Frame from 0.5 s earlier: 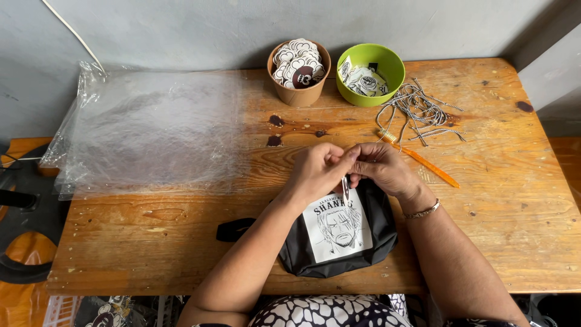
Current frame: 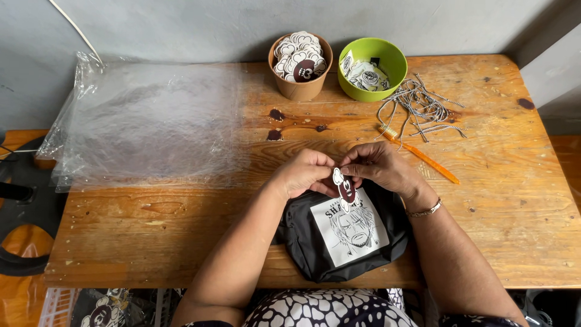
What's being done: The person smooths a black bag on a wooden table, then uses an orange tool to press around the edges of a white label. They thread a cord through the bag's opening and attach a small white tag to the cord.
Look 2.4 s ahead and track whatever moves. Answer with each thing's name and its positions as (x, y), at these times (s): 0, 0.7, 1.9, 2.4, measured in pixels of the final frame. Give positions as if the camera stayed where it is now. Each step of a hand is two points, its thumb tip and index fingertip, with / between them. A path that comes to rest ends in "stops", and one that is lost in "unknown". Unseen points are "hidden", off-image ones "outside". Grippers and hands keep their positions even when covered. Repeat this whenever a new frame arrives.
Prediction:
brown and white skull-and-crossbones tag: (346, 189) (349, 198) (356, 219) (357, 220)
left hand: (335, 175)/(343, 172) (337, 183)/(341, 183) (351, 193)/(349, 183) (351, 198)/(353, 186)
right hand: (339, 175)/(340, 167) (355, 177)/(351, 171) (359, 191)/(353, 190) (358, 188)/(356, 185)

